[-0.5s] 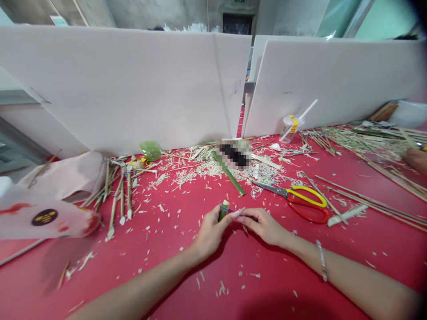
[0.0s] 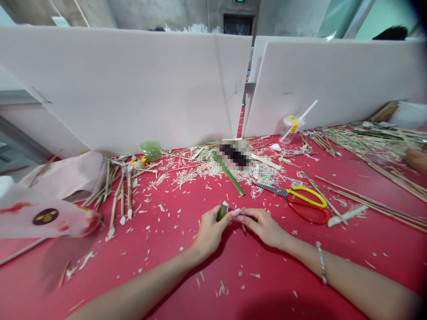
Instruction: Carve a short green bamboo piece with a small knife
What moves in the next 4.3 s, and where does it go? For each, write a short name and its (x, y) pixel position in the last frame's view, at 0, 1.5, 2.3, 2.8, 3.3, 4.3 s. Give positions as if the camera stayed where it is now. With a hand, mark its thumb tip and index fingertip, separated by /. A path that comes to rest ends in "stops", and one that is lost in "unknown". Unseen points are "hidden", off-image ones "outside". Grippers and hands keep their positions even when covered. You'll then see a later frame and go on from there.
right hand: (236, 217)/(236, 227) (237, 218)/(240, 233) (237, 216)/(242, 231) (237, 219)/(249, 233) (237, 218)/(245, 233) (237, 219)/(249, 235)

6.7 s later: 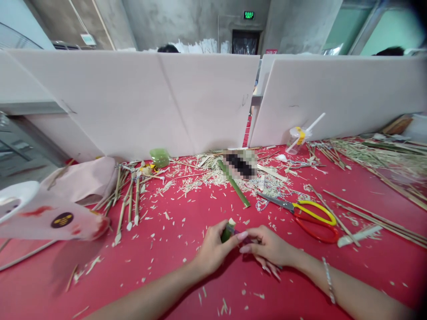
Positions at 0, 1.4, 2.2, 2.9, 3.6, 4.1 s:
short green bamboo piece: (228, 231) (229, 233) (227, 235) (228, 232) (223, 219) (225, 224)
left hand: (245, 233)/(232, 240) (243, 235)/(232, 241) (241, 235)/(233, 240) (246, 234)/(235, 238) (239, 221)/(231, 227) (243, 226)/(232, 232)
right hand: (241, 249)/(239, 251) (239, 250)/(238, 254) (240, 251)/(236, 251) (239, 249)/(238, 249) (236, 231)/(232, 235) (241, 235)/(237, 242)

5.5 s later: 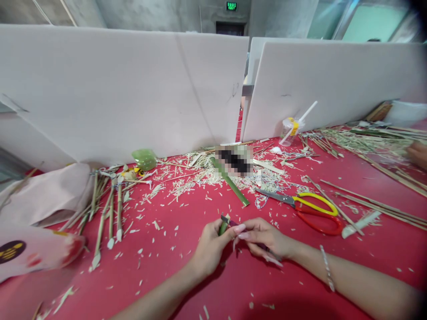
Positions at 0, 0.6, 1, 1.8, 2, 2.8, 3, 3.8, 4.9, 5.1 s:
left hand: (243, 225)/(231, 238) (242, 223)/(232, 238) (241, 224)/(230, 241) (243, 229)/(236, 245) (243, 229)/(235, 243) (245, 230)/(234, 248) (244, 228)/(232, 243) (243, 228)/(225, 243) (245, 231)/(238, 255) (245, 233)/(236, 250)
right hand: (240, 236)/(234, 241) (239, 235)/(229, 239) (239, 237)/(232, 243) (242, 239)/(236, 253) (243, 238)/(239, 254) (243, 239)/(237, 249) (241, 238)/(230, 244) (241, 239)/(229, 243) (246, 240)/(240, 257) (247, 241)/(241, 260)

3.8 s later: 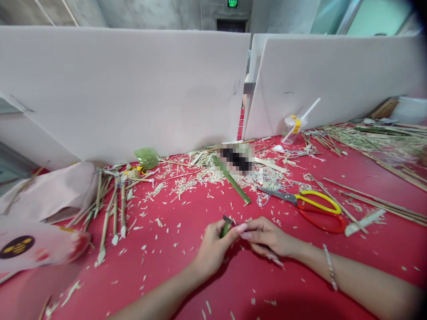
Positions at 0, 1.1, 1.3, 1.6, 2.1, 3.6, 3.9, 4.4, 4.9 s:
left hand: (245, 225)/(227, 240) (246, 228)/(239, 252) (247, 230)/(238, 247) (247, 229)/(238, 250) (247, 226)/(233, 242) (240, 223)/(233, 235) (241, 222)/(234, 235) (242, 221)/(227, 237) (245, 226)/(240, 247)
right hand: (243, 236)/(230, 240) (248, 237)/(241, 254) (248, 238)/(243, 256) (247, 236)/(239, 252) (244, 236)/(233, 241) (243, 229)/(230, 236) (243, 231)/(231, 236) (242, 231)/(229, 236) (248, 234)/(242, 254)

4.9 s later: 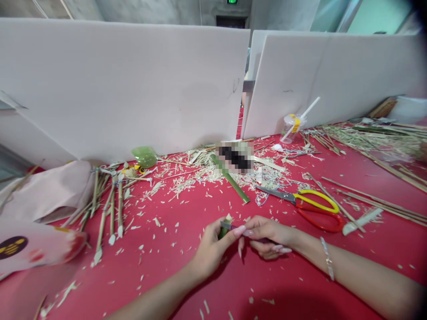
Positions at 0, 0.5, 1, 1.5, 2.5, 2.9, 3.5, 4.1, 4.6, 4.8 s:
left hand: (243, 225)/(238, 246) (244, 227)/(236, 241) (243, 224)/(239, 247) (241, 220)/(227, 239) (247, 229)/(240, 248) (243, 224)/(237, 244) (241, 222)/(233, 246) (249, 231)/(237, 245) (246, 224)/(233, 242) (244, 220)/(228, 239)
right hand: (246, 233)/(240, 254) (247, 234)/(246, 254) (245, 231)/(240, 246) (242, 230)/(228, 234) (250, 235)/(248, 252) (246, 233)/(239, 246) (242, 235)/(232, 244) (248, 237)/(245, 254) (245, 231)/(236, 243) (242, 232)/(228, 235)

